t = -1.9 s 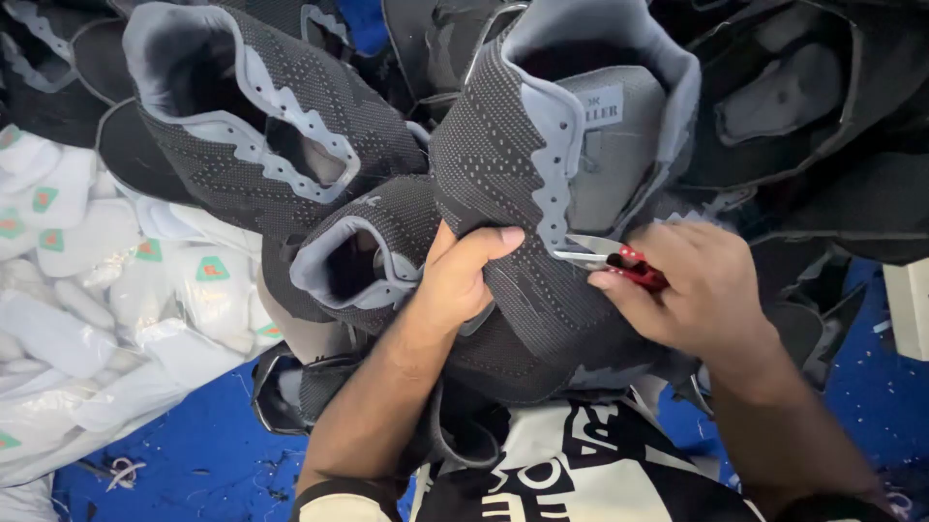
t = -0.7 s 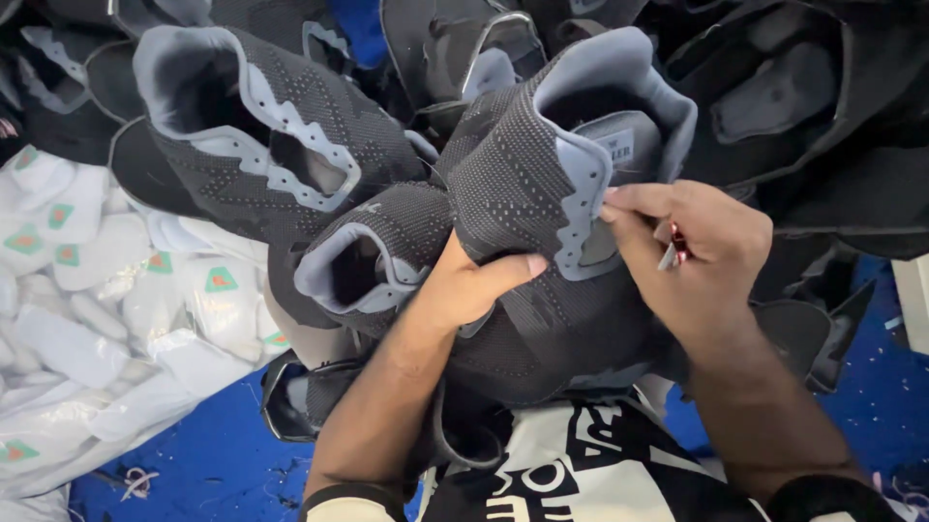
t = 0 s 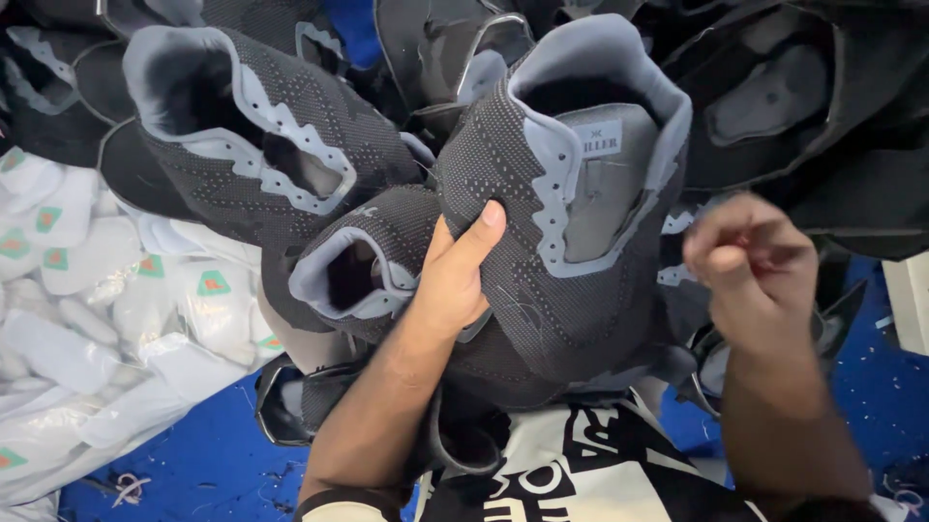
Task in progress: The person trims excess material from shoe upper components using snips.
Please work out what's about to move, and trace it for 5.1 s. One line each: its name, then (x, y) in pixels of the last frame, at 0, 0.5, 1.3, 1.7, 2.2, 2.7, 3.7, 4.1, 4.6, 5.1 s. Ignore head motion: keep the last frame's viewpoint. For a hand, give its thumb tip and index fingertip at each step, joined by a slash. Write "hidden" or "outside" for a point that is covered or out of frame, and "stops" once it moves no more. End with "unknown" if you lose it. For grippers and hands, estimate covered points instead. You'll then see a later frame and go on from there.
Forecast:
red-handled thread snips: (762, 261) (633, 231) (797, 222) (649, 250) (701, 245) (712, 266) (733, 200) (679, 243) (654, 226) (680, 240)
black knit shoe upper with grey trim: (562, 215) (554, 216) (563, 215) (540, 232) (543, 229) (532, 228) (560, 217) (537, 224) (544, 234) (546, 229)
left hand: (492, 210)/(515, 173) (486, 215)/(506, 175) (494, 222)/(515, 179) (456, 221)/(503, 203) (466, 224)/(518, 204) (446, 263)/(493, 215) (496, 271)/(514, 205) (461, 282)/(503, 205) (503, 265)/(521, 222) (509, 252)/(513, 199)
right hand: (719, 265)/(702, 270) (611, 242)/(639, 232) (803, 204)/(748, 220) (614, 211)/(627, 155) (672, 248)/(721, 229) (663, 259)/(719, 240) (690, 235)/(683, 240) (650, 253)/(681, 245) (622, 243)/(685, 243) (650, 222)/(659, 243)

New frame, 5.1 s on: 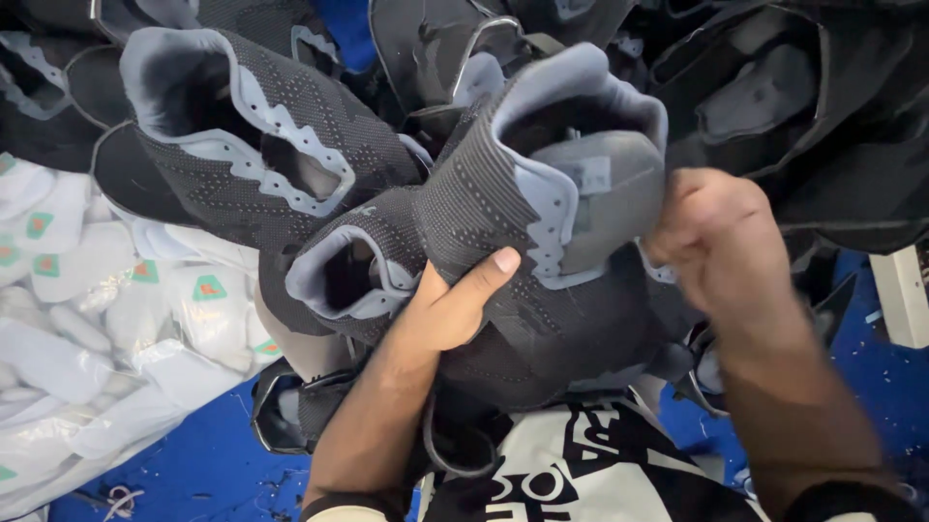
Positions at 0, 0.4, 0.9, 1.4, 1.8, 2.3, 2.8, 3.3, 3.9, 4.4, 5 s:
red-handled thread snips: (679, 242) (701, 254) (679, 222) (679, 243) (676, 236) (681, 238) (679, 246) (738, 221) (671, 255) (665, 263) (675, 283)
black knit shoe upper with grey trim: (546, 232) (543, 228) (552, 238) (554, 234) (556, 237) (551, 241) (559, 240) (559, 243) (558, 237) (561, 246) (566, 238)
left hand: (509, 255)/(513, 203) (509, 253)/(514, 203) (516, 266)/(519, 204) (517, 257)/(520, 202) (517, 263)/(520, 204) (512, 263)/(515, 203) (519, 263)/(522, 202) (527, 267)/(529, 203) (524, 261)/(527, 197) (531, 266)/(534, 203) (515, 249)/(524, 204)
right hand: (650, 225)/(657, 246) (690, 255)/(712, 220) (653, 237)/(674, 237) (666, 253)/(706, 226) (660, 244)/(700, 205) (652, 265)/(707, 222) (651, 262)/(712, 234) (705, 242)/(723, 243) (643, 269)/(687, 265) (638, 272)/(690, 258) (673, 292)/(678, 302)

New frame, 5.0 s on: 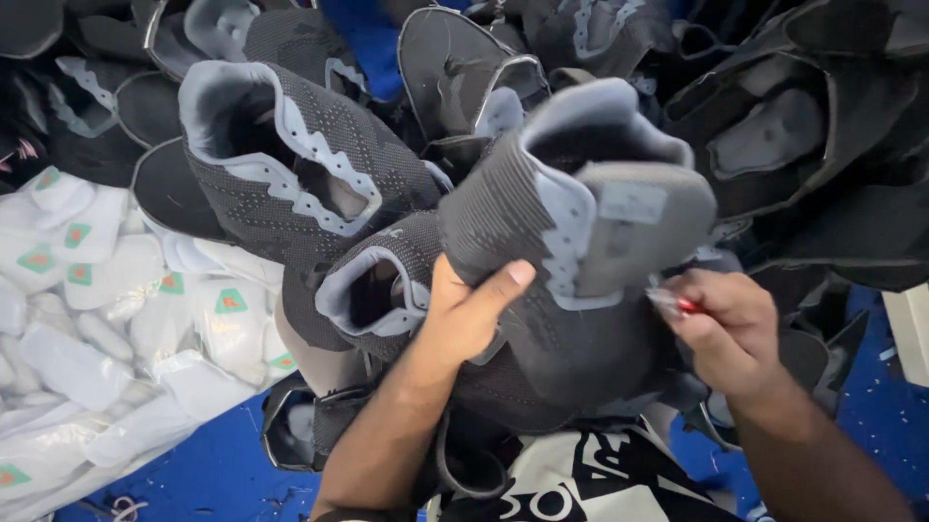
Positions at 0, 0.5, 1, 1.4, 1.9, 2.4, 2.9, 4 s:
red-handled thread snips: (676, 303) (652, 278) (731, 286) (836, 281) (772, 297) (709, 312) (615, 241) (607, 389)
black knit shoe upper with grey trim: (572, 258) (560, 258) (560, 257) (551, 249) (558, 259) (538, 237) (526, 235) (518, 215)
left hand: (524, 269)/(532, 226) (521, 277)/(524, 231) (526, 275)/(529, 234) (512, 269)/(514, 229) (524, 276)/(523, 222) (522, 292)/(522, 219) (519, 308)/(537, 229) (428, 225)/(511, 195)
right hand: (675, 311)/(680, 321) (622, 288)/(664, 273) (719, 300)/(731, 279) (750, 264)/(772, 241) (610, 301)/(599, 291) (647, 283)/(619, 270) (578, 250)/(563, 248) (576, 350)/(546, 339)

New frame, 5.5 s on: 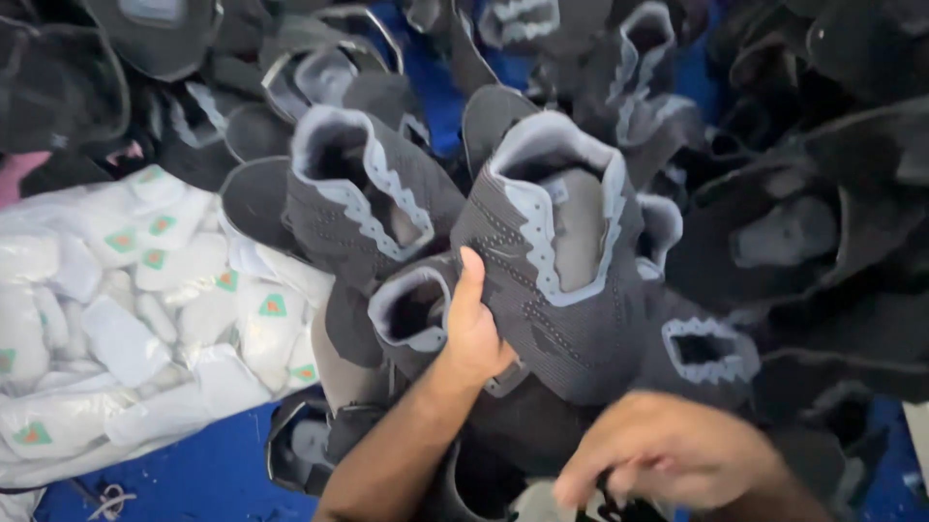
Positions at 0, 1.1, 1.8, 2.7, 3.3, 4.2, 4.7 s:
red-handled thread snips: hidden (598, 294) (708, 282) (881, 305) (734, 275) (631, 274) (674, 223)
black knit shoe upper with grey trim: (555, 264) (571, 271) (579, 285) (712, 225) (772, 196) (497, 176) (548, 175)
left hand: (466, 252)/(532, 229) (498, 275)/(558, 265) (470, 264)/(541, 242) (518, 266)/(566, 231) (520, 264)/(533, 202) (497, 231)/(490, 179) (511, 261)/(524, 227)
right hand: (615, 489)/(577, 493) (582, 311)/(608, 290) (713, 285)/(682, 292) (761, 286)/(807, 212) (720, 227)/(711, 226) (596, 247)/(583, 238) (661, 227)/(648, 188)

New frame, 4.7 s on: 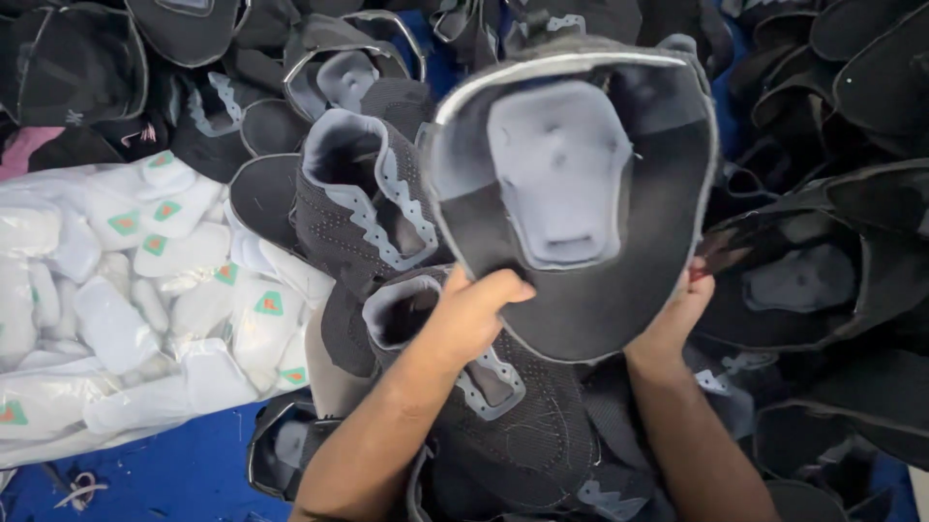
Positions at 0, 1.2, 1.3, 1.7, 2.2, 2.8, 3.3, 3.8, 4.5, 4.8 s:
red-handled thread snips: (698, 265) (660, 267) (661, 271) (650, 281) (669, 275) (704, 316) (684, 278) (689, 268) (675, 257) (683, 262)
black knit shoe upper with grey trim: (569, 200) (544, 202) (547, 204) (536, 210) (565, 222) (526, 209) (561, 228) (577, 229) (586, 187) (724, 304)
left hand: (520, 286)/(537, 251) (467, 256)/(524, 225) (486, 263)/(531, 227) (485, 251)/(527, 230) (567, 314)/(539, 307) (553, 293)/(549, 260) (553, 312)/(573, 229) (530, 247)/(556, 216) (509, 249)/(538, 211) (610, 320)/(633, 297)
right hand: (685, 269)/(673, 224) (620, 259)/(633, 279) (620, 259)/(631, 266) (598, 269)/(606, 248) (614, 258)/(622, 240) (684, 299)/(723, 267) (656, 271)/(655, 244) (636, 264)/(629, 249) (632, 262)/(644, 254) (698, 269)/(664, 247)

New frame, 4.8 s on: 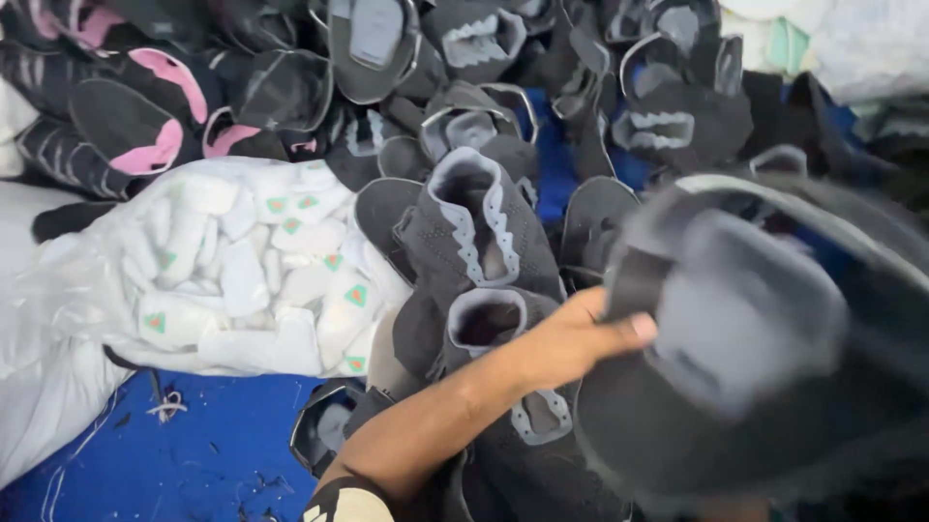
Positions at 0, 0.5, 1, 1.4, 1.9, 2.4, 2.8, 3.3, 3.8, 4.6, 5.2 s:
red-handled thread snips: (729, 310) (741, 318) (734, 319) (838, 371) (781, 309) (801, 317) (775, 322) (726, 299) hidden hidden (670, 338)
black knit shoe upper with grey trim: (755, 334) (642, 71) hidden hidden hidden hidden hidden hidden hidden hidden hidden
black knit shoe upper with grey trim: (617, 355) (617, 355) (617, 355) (627, 338) (630, 337) (657, 333) (640, 322) (632, 298) (619, 288) (631, 290) (626, 285)
left hand: (648, 327)/(673, 317) (537, 141)/(528, 101) (683, 230)/(664, 161) (656, 309)/(647, 264) (656, 321)/(647, 253) (678, 333)/(648, 220) (633, 286)/(615, 199) (623, 275)/(589, 185) (608, 256)/(567, 182) (612, 258)/(584, 183) (595, 277)/(572, 181)
right hand: (742, 318)/(713, 292) (775, 311)/(729, 283) (759, 309)/(718, 294) (819, 333)/(785, 351) (740, 285)/(743, 272) (780, 306)/(771, 287) (771, 309)/(760, 293) (762, 324)/(685, 264) (621, 380)/(614, 312) (632, 367)/(639, 292) (620, 320)/(626, 296)

